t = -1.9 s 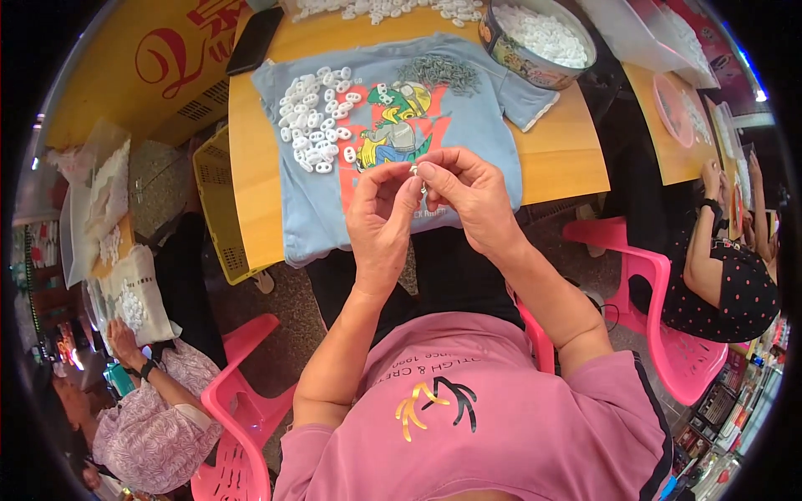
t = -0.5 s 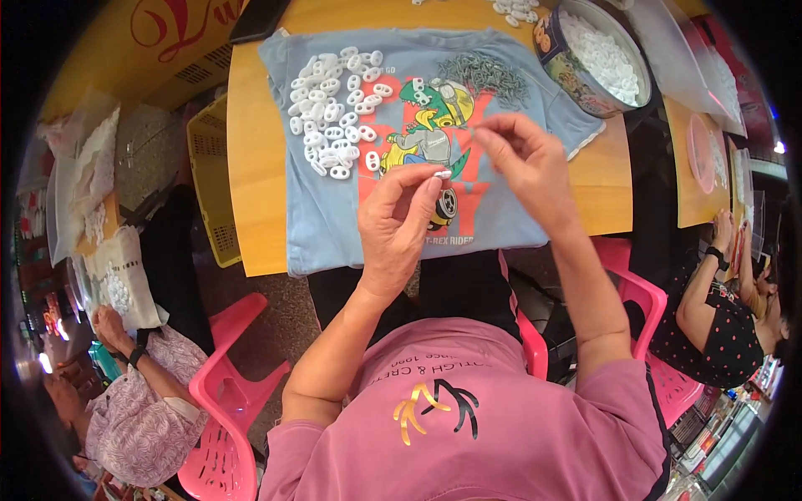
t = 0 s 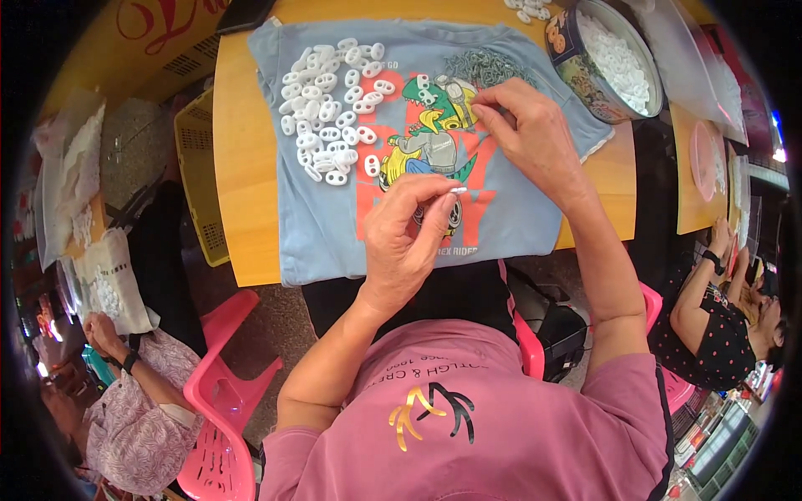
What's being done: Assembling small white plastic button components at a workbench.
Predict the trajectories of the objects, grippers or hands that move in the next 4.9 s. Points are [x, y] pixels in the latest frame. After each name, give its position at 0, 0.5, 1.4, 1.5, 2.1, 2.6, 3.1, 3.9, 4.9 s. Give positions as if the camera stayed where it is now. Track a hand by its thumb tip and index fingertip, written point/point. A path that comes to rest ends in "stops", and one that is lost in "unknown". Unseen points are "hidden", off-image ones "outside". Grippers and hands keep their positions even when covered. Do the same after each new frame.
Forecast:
white plastic button insert: [459, 190] [455, 187] [452, 192] [457, 203] [469, 247] [478, 263] [477, 266] [447, 256] [447, 256]
small metal spring: hidden hidden [461, 195] [466, 209] [488, 231] [485, 251] [484, 258] hidden hidden
left hand: [445, 200]/[450, 186] [447, 197]/[450, 185] [445, 202]/[448, 190] [450, 213]/[452, 201] [464, 264]/[463, 245] [474, 275]/[473, 260] [476, 279]/[473, 266] [447, 268]/[444, 256] [446, 267]/[442, 259]
right hand: [485, 110]/[487, 99] [480, 100]/[487, 93] [478, 201]/[464, 180] [482, 220]/[468, 198] [502, 236]/[485, 217] [501, 247]/[482, 239] [496, 257]/[482, 252] [478, 247]/[483, 231] [456, 253]/[462, 249]

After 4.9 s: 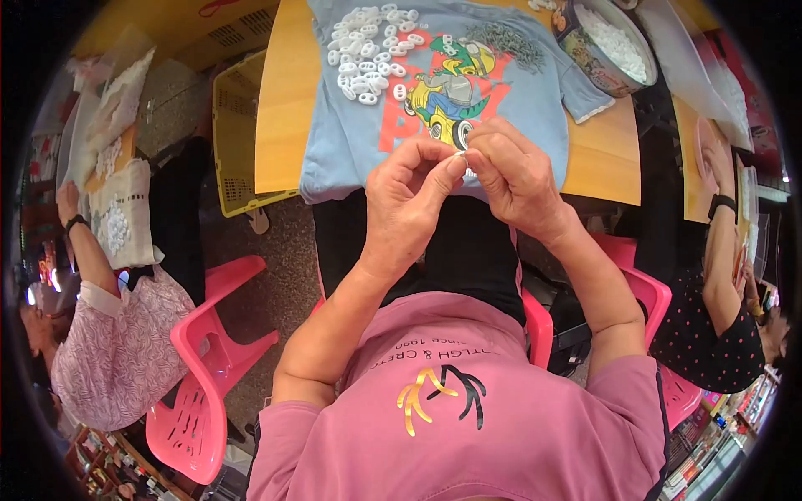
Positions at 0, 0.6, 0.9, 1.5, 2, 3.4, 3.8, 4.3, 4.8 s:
white plastic button insert: [461, 154] [373, 134] [371, 136] [418, 140] [443, 151] [451, 145] [447, 141] [440, 132] hidden
white oval two-hole button shell: [400, 91] [397, 90] [411, 85] [435, 119] [459, 136] [466, 138] [456, 136] [442, 129] [430, 164]
left hand: [460, 161]/[457, 160] [370, 140]/[371, 140] [370, 139]/[372, 141] [416, 149]/[418, 138] [438, 160]/[437, 150] [451, 151]/[447, 148] [447, 147]/[442, 149] [441, 141]/[439, 142] [424, 166]/[452, 139]
right hand: [469, 151]/[475, 150] [402, 91]/[410, 80] [418, 86]/[418, 85] [449, 125]/[438, 110] [472, 133]/[457, 113] [483, 138]/[471, 119] [472, 144]/[465, 120] [458, 138]/[451, 120] [453, 165]/[450, 105]

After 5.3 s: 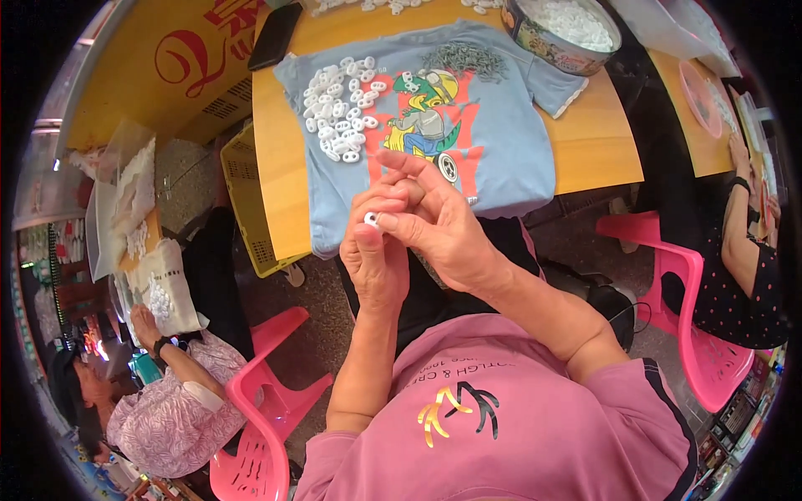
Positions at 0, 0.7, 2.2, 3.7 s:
white oval two-hole button shell: [371, 219] [229, 198] hidden hidden
white plastic button insert: [411, 85] [411, 85] [436, 203] [456, 182]
left hand: [354, 232]/[396, 204] [235, 191]/[221, 181] [433, 216]/[425, 209] [445, 182]/[440, 175]
right hand: [383, 221]/[381, 158] [422, 80]/[428, 75] [447, 205]/[445, 204] [454, 101]/[456, 92]

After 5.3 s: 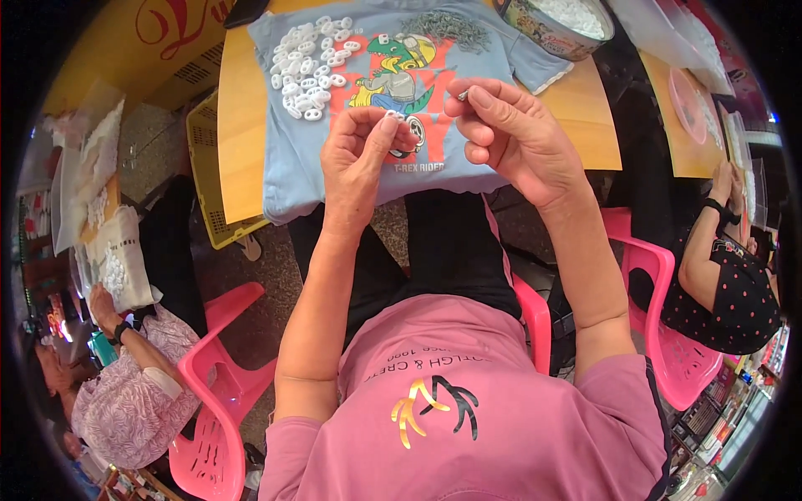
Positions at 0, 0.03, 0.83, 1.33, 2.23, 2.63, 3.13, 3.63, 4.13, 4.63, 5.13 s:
white plastic button insert: [395, 115] [395, 115] [397, 119] [398, 121] [401, 124] [400, 121] [408, 132] [408, 145] [408, 143] [402, 137] [397, 146]
small metal spring: [462, 95] [463, 95] [463, 82] [456, 84] [470, 82] [471, 83] [426, 126] [420, 134] [417, 134] [407, 132] [405, 146]
left hand: [390, 118]/[389, 116] [390, 118]/[389, 116] [391, 124]/[390, 120] [393, 126]/[393, 122] [397, 129]/[396, 124] [397, 125]/[395, 123] [406, 140]/[406, 133] [407, 151]/[405, 147] [405, 149]/[403, 145] [402, 143]/[398, 145] [392, 150]/[395, 151]
right hand: [482, 90]/[448, 84] [483, 91]/[449, 84] [476, 81]/[459, 74] [469, 83]/[452, 74] [474, 77]/[470, 83] [477, 77]/[470, 78] [438, 121]/[427, 118] [430, 133]/[415, 126] [427, 132]/[416, 129] [418, 135]/[411, 132] [420, 146]/[417, 134]

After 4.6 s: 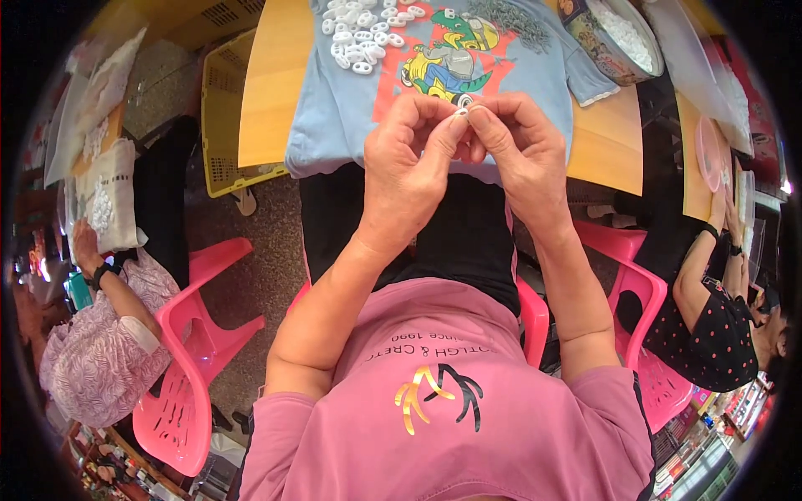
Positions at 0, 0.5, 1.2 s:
white plastic button insert: [461, 111] [455, 119] [465, 138]
left hand: [461, 118]/[454, 118] [452, 122]/[451, 124] [463, 143]/[456, 142]
right hand: [480, 114]/[470, 109] [478, 125]/[477, 112] [479, 141]/[487, 135]

